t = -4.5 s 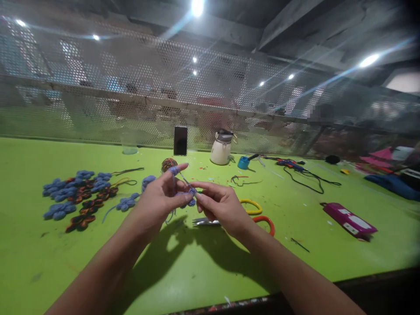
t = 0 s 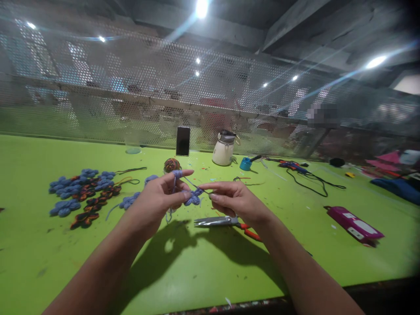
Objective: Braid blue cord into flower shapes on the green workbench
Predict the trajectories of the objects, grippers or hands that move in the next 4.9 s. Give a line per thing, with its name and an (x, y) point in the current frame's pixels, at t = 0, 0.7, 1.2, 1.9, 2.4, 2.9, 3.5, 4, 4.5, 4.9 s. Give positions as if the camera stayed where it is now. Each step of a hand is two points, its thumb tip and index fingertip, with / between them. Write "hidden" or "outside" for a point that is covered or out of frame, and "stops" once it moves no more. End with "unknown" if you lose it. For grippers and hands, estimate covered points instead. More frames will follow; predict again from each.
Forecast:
blue crocheted flower with working yarn: (193, 198) (195, 198) (193, 197) (194, 203) (196, 203) (195, 192) (185, 194) (191, 197) stops
left hand: (195, 193)/(193, 173) (194, 197)/(197, 176) (194, 192)/(194, 176) (198, 195)/(198, 181) (199, 199)/(207, 185) (197, 188)/(192, 169) (188, 188)/(189, 175) (194, 192)/(189, 164) (199, 193)/(188, 165) (197, 190)/(191, 167)
right hand: (210, 198)/(197, 189) (208, 195)/(197, 181) (213, 200)/(198, 189) (219, 206)/(201, 199) (214, 209)/(199, 204) (203, 195)/(196, 186) (213, 207)/(193, 191) (207, 199)/(196, 186) stops

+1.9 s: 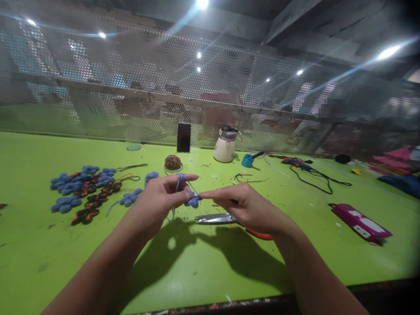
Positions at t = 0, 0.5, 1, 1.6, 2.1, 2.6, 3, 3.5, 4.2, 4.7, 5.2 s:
blue crocheted flower with working yarn: (193, 200) (195, 200) (194, 189) (184, 191) (190, 194) (192, 193) (191, 192) (193, 199) (193, 196) stops
thin crochet hook: (209, 197) (208, 199) (201, 192) (201, 192) (205, 191) (204, 191) (203, 190) (202, 196) (206, 189) stops
left hand: (197, 192)/(198, 177) (199, 196)/(207, 182) (196, 185)/(192, 166) (187, 184)/(188, 172) (193, 189)/(188, 160) (198, 190)/(187, 162) (196, 187)/(190, 164) (197, 193)/(198, 168) (195, 187)/(194, 168) stops
right hand: (219, 204)/(201, 196) (214, 207)/(198, 201) (202, 192)/(195, 183) (213, 204)/(192, 188) (206, 196)/(195, 183) (205, 195)/(195, 184) (205, 194)/(196, 183) (203, 198)/(195, 190) (209, 193)/(202, 182) (215, 193)/(208, 187) (218, 196)/(209, 189)

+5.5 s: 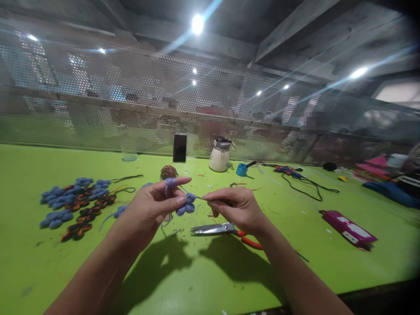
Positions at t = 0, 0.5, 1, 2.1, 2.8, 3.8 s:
blue crocheted flower with working yarn: (187, 206) (188, 206) (189, 205) (197, 198) (197, 204) (196, 205)
left hand: (190, 198)/(190, 179) (190, 198)/(190, 179) (192, 199)/(193, 186) (195, 197)/(191, 193) (180, 185)/(179, 190) (197, 203)/(177, 171)
right hand: (211, 207)/(204, 200) (210, 207)/(204, 201) (205, 204)/(199, 201) (205, 196)/(198, 186) (210, 204)/(202, 190) (205, 201)/(197, 187)

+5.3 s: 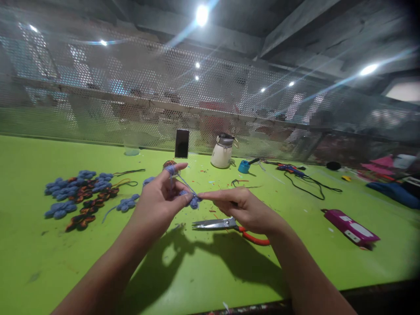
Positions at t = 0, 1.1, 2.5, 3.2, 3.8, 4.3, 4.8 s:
left hand: (198, 193)/(188, 166) (197, 195)/(184, 160) (195, 193)/(195, 181) (199, 197)/(196, 176) (196, 198)/(202, 182) (194, 191)/(193, 173) (193, 192)/(192, 174)
right hand: (218, 205)/(199, 198) (204, 198)/(194, 187) (207, 199)/(197, 184) (208, 202)/(197, 190) (203, 200)/(195, 194) (207, 198)/(200, 194) (212, 201)/(204, 196)

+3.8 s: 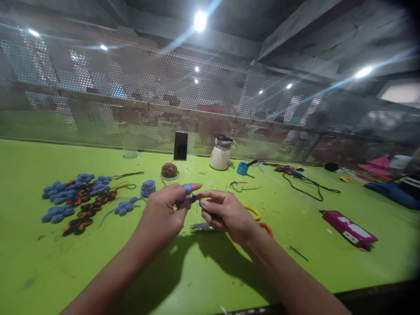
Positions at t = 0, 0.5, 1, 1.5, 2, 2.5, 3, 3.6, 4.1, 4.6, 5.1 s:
thin crochet hook: (199, 200) (201, 196) (201, 195) (202, 197) (200, 197) (200, 193) (200, 193) (202, 195) (203, 195) (200, 199) (200, 192)
left hand: (193, 201)/(200, 184) (191, 194)/(190, 176) (190, 194)/(189, 176) (189, 195)/(187, 180) (186, 196)/(181, 193) (194, 192)/(177, 162) (192, 193)/(181, 165) (194, 196)/(184, 166) (196, 201)/(186, 170) (197, 199)/(188, 171) (198, 198)/(192, 173)
right hand: (200, 202)/(193, 197) (204, 200)/(198, 196) (209, 203)/(201, 199) (210, 204)/(202, 200) (207, 204)/(199, 200) (204, 199)/(195, 183) (203, 199)/(194, 184) (205, 199)/(195, 186) (209, 200)/(196, 187) (204, 203)/(192, 192) (201, 195)/(194, 182)

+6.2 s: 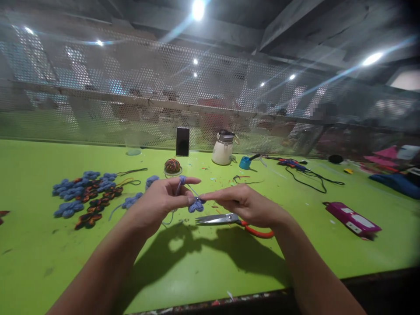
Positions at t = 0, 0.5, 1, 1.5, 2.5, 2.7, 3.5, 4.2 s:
blue crocheted flower with working yarn: (196, 206) (197, 208) (192, 190) (192, 200) stops
thin crochet hook: (207, 199) (206, 203) (204, 190) (204, 194) (206, 196) (206, 193) (200, 198) (205, 195)
left hand: (199, 197)/(201, 182) (203, 199)/(201, 184) (198, 191)/(198, 170) (196, 194)/(196, 175) (194, 200)/(192, 192) (195, 196)/(195, 173) (196, 196)/(194, 164) (200, 194)/(194, 165)
right hand: (219, 203)/(200, 199) (221, 208)/(201, 203) (206, 195)/(197, 186) (208, 200)/(195, 193) (210, 202)/(196, 193) (209, 198)/(197, 189) (198, 197)/(193, 196) (208, 196)/(199, 192)

